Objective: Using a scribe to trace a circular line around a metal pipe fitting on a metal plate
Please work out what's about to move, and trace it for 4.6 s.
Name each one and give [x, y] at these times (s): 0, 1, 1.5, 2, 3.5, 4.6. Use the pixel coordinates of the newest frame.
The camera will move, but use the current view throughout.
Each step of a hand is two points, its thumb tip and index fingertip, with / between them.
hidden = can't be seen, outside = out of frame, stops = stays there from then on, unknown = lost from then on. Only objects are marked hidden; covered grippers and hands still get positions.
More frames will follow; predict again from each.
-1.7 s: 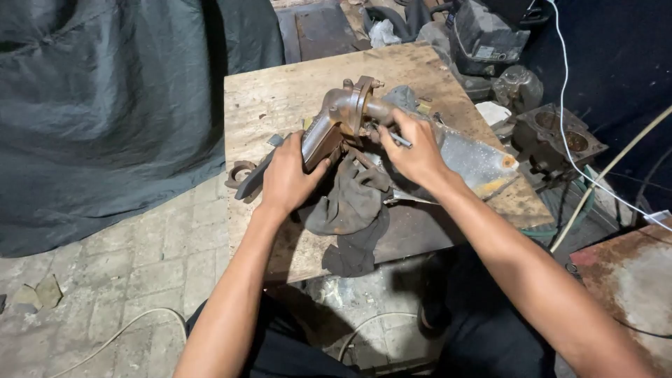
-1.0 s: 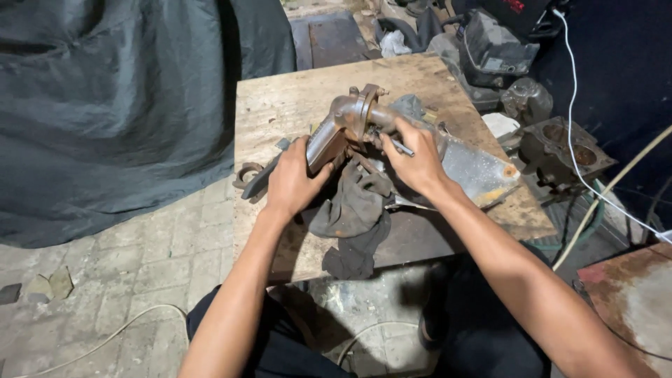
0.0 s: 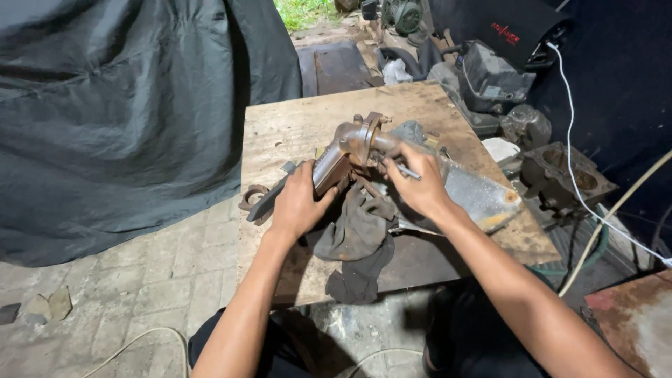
thin silver metal scribe: [404, 170] [410, 169] [399, 172] [389, 180] [396, 176] [405, 177]
right hand: [385, 166]/[385, 165] [395, 158]/[404, 175] [384, 169]/[391, 177] [378, 172]/[387, 181] [382, 169]/[386, 178] [384, 165]/[380, 176]

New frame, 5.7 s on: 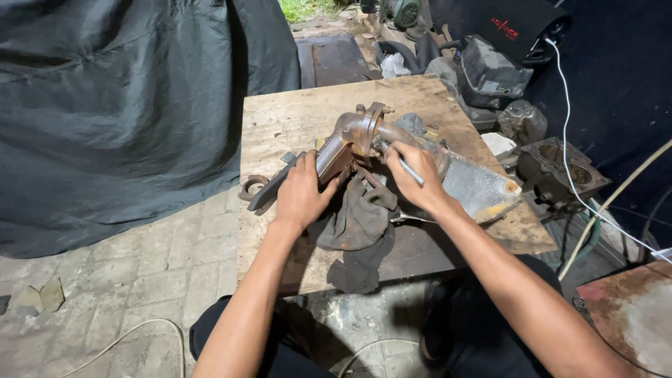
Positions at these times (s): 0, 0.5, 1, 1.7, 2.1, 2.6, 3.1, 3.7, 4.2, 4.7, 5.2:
thin silver metal scribe: [406, 168] [404, 172] [394, 176] [411, 163] [398, 165] [394, 169] [397, 173] [386, 180] [394, 175] [395, 174] [404, 170]
right hand: [389, 153]/[388, 165] [386, 154]/[385, 163] [377, 162]/[376, 167] [389, 148]/[389, 166] [385, 155]/[391, 169] [378, 159]/[385, 170] [382, 157]/[383, 162] [367, 165]/[370, 166] [378, 161]/[381, 164] [377, 161]/[381, 165] [387, 153]/[386, 162]

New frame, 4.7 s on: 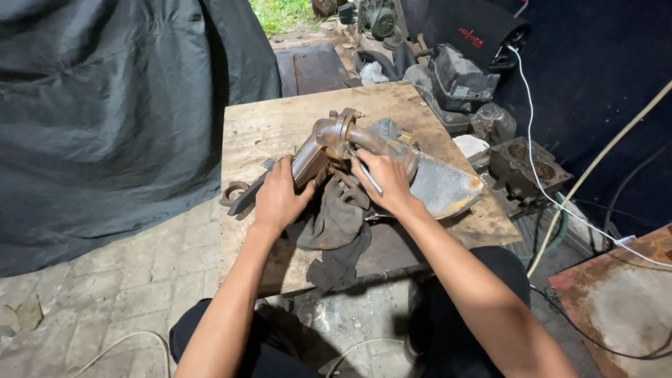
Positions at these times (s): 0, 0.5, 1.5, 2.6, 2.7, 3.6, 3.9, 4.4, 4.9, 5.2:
thin silver metal scribe: [369, 175] [376, 171] [366, 169] [375, 174] [373, 170] [372, 170] [372, 169] [378, 164] [371, 165] [379, 163]

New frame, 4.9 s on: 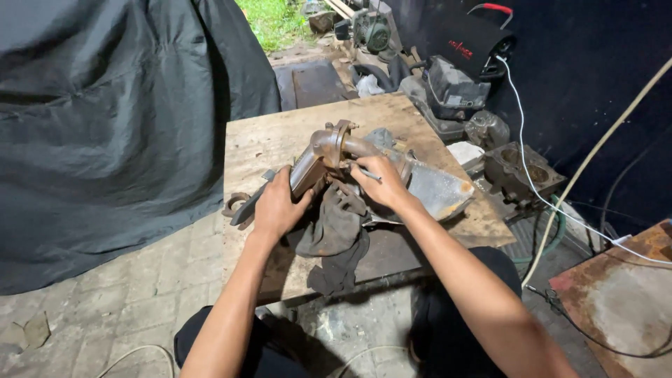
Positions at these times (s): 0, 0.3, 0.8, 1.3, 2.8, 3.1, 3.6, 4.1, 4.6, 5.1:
right hand: [352, 167]/[358, 181] [354, 162]/[357, 183] [353, 160]/[352, 179] [350, 170]/[353, 176] [350, 168]/[353, 174] [348, 169]/[355, 173] [347, 165]/[349, 169] [349, 167]/[356, 175] stops

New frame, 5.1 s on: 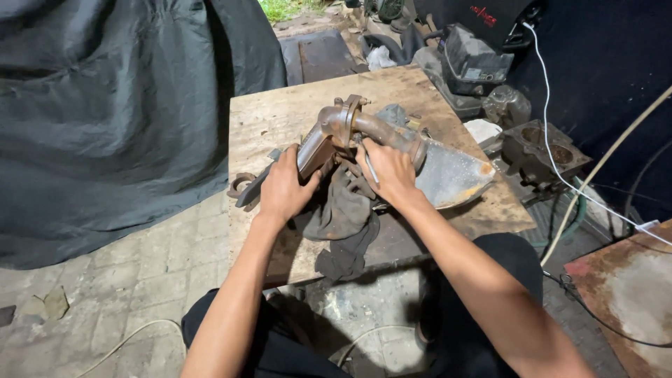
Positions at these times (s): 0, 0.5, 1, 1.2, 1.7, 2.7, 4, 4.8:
thin silver metal scribe: [370, 165] [374, 166] [388, 156] [390, 154] [391, 154] [381, 153] [379, 156] [372, 159]
left hand: [320, 174]/[297, 149] [319, 177]/[297, 150] [306, 166]/[289, 138] [298, 154]/[293, 159] [301, 168]/[299, 146] [298, 155]/[291, 169] [321, 175]/[302, 143] [322, 176]/[302, 142]

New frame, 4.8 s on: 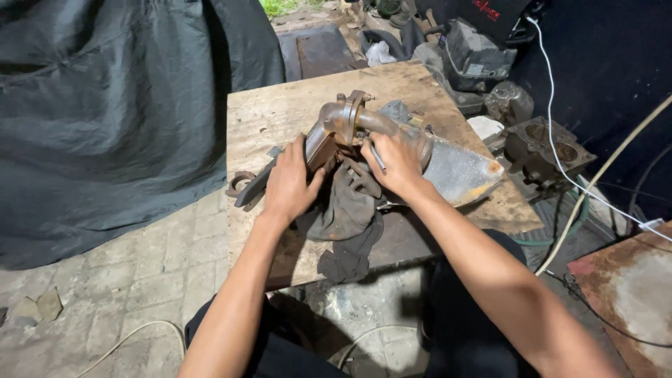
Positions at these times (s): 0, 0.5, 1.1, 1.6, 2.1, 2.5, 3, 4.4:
thin silver metal scribe: [376, 155] [374, 157] [382, 156] [381, 160] [381, 160] [386, 157] [387, 156] [390, 153]

